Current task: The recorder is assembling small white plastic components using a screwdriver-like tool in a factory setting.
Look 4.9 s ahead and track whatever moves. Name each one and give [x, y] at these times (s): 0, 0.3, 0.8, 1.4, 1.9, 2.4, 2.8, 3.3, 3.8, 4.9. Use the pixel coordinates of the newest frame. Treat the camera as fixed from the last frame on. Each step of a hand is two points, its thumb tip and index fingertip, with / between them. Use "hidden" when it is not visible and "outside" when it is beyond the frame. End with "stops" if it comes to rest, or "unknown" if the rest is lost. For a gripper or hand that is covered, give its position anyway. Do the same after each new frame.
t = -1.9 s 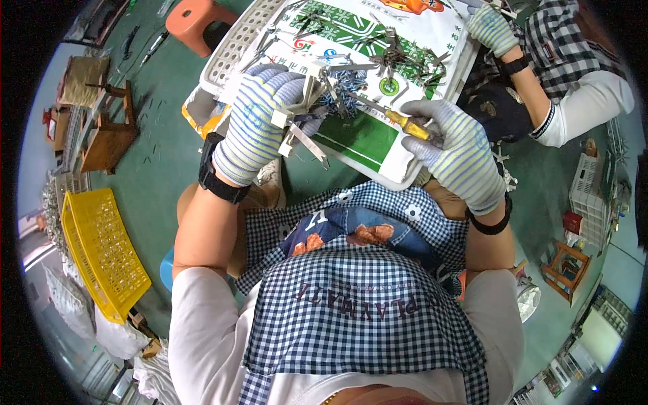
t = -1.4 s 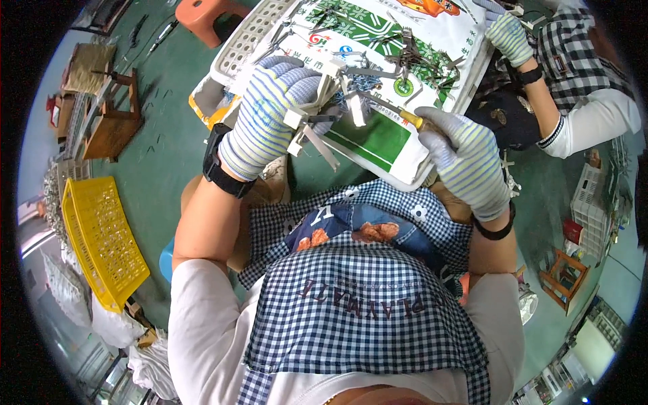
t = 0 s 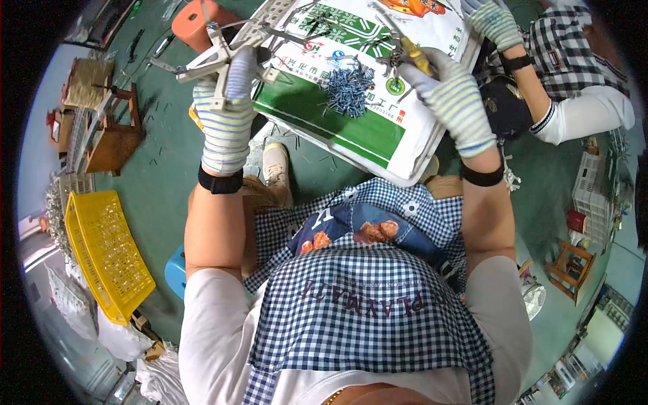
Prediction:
yellow-handled screwdriver: [410, 49] [360, 47] [373, 30] [384, 31] [389, 34] [386, 42] [381, 43] [391, 84] [391, 92] [386, 113]
white five-spoke plastic hub with metal arms: [228, 59] [227, 61] [243, 59] [299, 66] [306, 74] [318, 84] [314, 72] [278, 80] [296, 89] [299, 106]
bent metal strip: hidden hidden hidden [359, 53] [354, 57] [351, 67] [347, 72] [323, 71] hidden hidden
left hand: [251, 63]/[250, 46] [239, 73]/[245, 45] [270, 53]/[272, 44] [330, 86]/[319, 69] [284, 77]/[307, 58] [313, 100]/[312, 82] [317, 86]/[315, 69] [285, 83]/[281, 62] [289, 92]/[293, 74] [303, 107]/[304, 100]
right hand: [401, 70]/[415, 55] [357, 59]/[369, 45] [364, 52]/[373, 49] [373, 52]/[354, 64] [366, 58]/[358, 73] [361, 69]/[355, 76] [362, 62]/[360, 86] [411, 100]/[406, 71] [416, 112]/[405, 86] [406, 130]/[402, 106]

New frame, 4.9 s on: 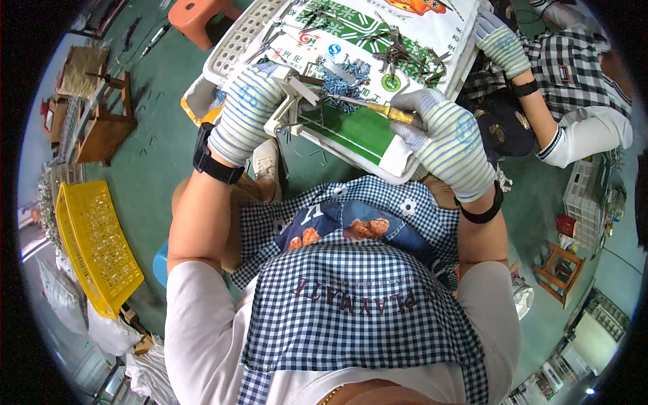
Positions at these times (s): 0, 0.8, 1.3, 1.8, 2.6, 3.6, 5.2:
yellow-handled screwdriver: [383, 109] [376, 114] [367, 124] [427, 54] [270, 71] [403, 36] [381, 49]
white five-spoke plastic hub with metal arms: [293, 98] [285, 99] [283, 103] [214, 52] [142, 63] [274, 34] [310, 46]
bent metal strip: hidden hidden hidden hidden hidden [371, 42] [352, 59]
left hand: [297, 99]/[298, 93] [292, 99]/[299, 82] [283, 104]/[284, 88] [239, 64]/[248, 45] [179, 66]/[171, 59] [289, 53]/[290, 28] [319, 74]/[311, 51]
right hand: [402, 128]/[399, 103] [397, 132]/[395, 106] [384, 135]/[376, 124] [410, 79]/[409, 77] [288, 74]/[282, 62] [363, 53]/[355, 51] [351, 74]/[340, 77]

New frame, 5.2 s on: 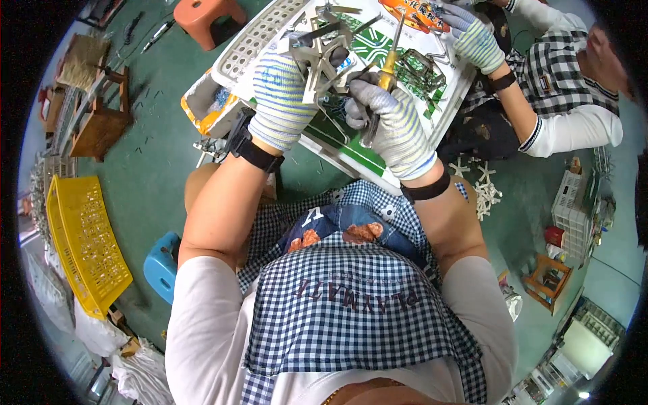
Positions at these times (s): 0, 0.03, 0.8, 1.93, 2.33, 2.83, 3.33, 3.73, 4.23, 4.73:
yellow-handled screwdriver: [389, 66] [390, 67] [393, 69] [413, 89] [393, 106] [387, 110] [384, 126] [378, 118] [371, 129] [380, 116]
white five-spoke plastic hub with metal arms: [320, 58] [318, 58] [324, 67] [288, 78] [293, 86] [300, 98] [314, 119] [302, 105] [306, 115] [307, 107]
bent metal strip: [361, 73] [360, 75] [367, 79] [344, 79] [341, 84] [345, 93] hidden hidden hidden hidden
left hand: [326, 85]/[320, 62] [326, 84]/[320, 62] [333, 89]/[328, 69] [303, 85]/[299, 64] [315, 91]/[303, 77] [309, 98]/[308, 77] [302, 113]/[304, 100] [293, 105]/[292, 91] [291, 108]/[292, 98] [296, 112]/[291, 86]
right hand: [360, 87]/[349, 89] [361, 87]/[349, 89] [368, 88]/[358, 87] [408, 111]/[412, 83] [402, 128]/[398, 103] [400, 131]/[396, 108] [395, 144]/[387, 124] [394, 135]/[391, 112] [390, 139]/[377, 138] [395, 133]/[392, 109]

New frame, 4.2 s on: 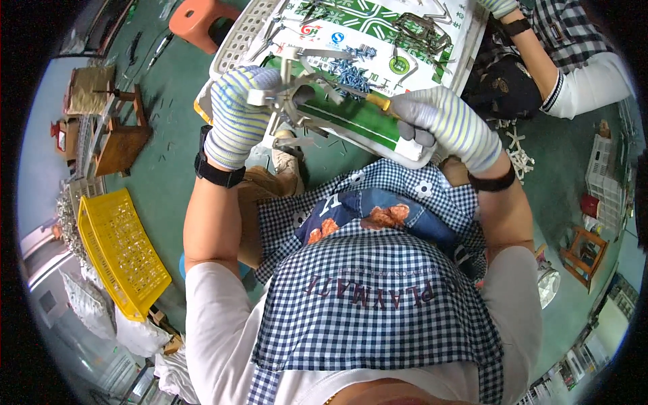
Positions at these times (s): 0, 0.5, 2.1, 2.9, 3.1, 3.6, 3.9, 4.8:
yellow-handled screwdriver: [378, 100] [383, 84] [406, 45] outside outside [508, 11] [541, 30] [541, 74]
white five-spoke plastic hub with metal arms: [285, 96] [288, 88] [132, 187] [201, 187] [203, 175] stops
left hand: [286, 92]/[285, 82] [294, 95]/[284, 70] [170, 165]/[168, 157] [227, 182]/[230, 185] [220, 188]/[225, 189] [178, 68]/[171, 55] [381, 8]/[384, 7] outside
right hand: [400, 109]/[387, 109] [404, 101]/[396, 75] [414, 56]/[408, 52] outside [478, 1]/outside [500, 29]/[486, 22] [521, 38]/[508, 25] [504, 70]/[499, 68]

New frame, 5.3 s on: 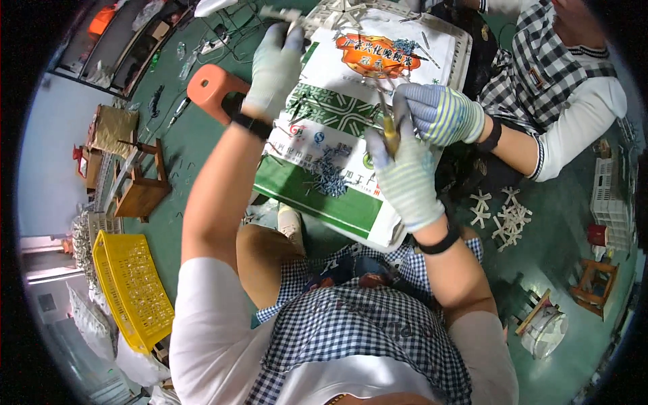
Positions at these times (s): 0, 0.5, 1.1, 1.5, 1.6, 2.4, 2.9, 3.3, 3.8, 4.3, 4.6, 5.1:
yellow-handled screwdriver: [390, 129] [394, 91] [394, 145] [381, 165] [382, 162] [370, 185] [374, 180] [376, 186] [383, 179] [376, 182] stops
white five-spoke plastic hub: [287, 17] [301, 147] [294, 168] [299, 163] [301, 161] [318, 181] [319, 187] [319, 184] [320, 195] [321, 203] [327, 201] [327, 209]
bent metal strip: hidden hidden [366, 146] [357, 165] [358, 161] [350, 185] [364, 190] [364, 199] hidden hidden hidden hidden
left hand: [305, 31]/[302, 25] [297, 157]/[314, 149] [322, 187]/[325, 167] [329, 176]/[327, 157] [329, 173]/[326, 155] [331, 199]/[330, 192] [330, 205]/[331, 199] [332, 209]/[337, 190] [339, 221]/[328, 192] [327, 217]/[324, 196] [334, 217]/[319, 194] [329, 221]/[318, 195]
right hand: [375, 136]/[399, 105] [385, 96]/[409, 64] [366, 161]/[362, 134] [352, 181]/[347, 147] [352, 179]/[346, 148] [343, 202]/[334, 175] [352, 202]/[349, 186] [350, 199]/[347, 186] [361, 202]/[356, 192] [354, 212]/[351, 202] stops

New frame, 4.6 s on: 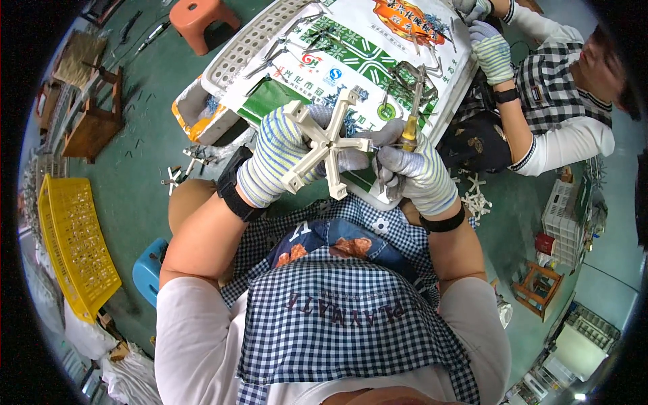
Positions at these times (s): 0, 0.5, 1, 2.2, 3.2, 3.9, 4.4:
yellow-handled screwdriver: [410, 129] [409, 127] [399, 126] [403, 133] [407, 155] [428, 177] [419, 173]
white five-spoke plastic hub: [329, 144] [336, 151] [334, 152] [317, 136] [335, 162] [341, 155] [333, 166]
bent metal strip: hidden hidden hidden [364, 130] [374, 143] [380, 162] [375, 174]
left hand: [333, 164]/[321, 135] [336, 165]/[329, 133] [336, 162]/[330, 141] [325, 142]/[327, 113] [342, 159]/[338, 136] [338, 162]/[339, 143] [344, 174]/[343, 154]
right hand: [380, 152]/[375, 144] [381, 153]/[374, 147] [372, 149]/[370, 145] [416, 151]/[403, 125] [431, 177]/[411, 148] [432, 189]/[419, 160] [444, 192]/[426, 165]

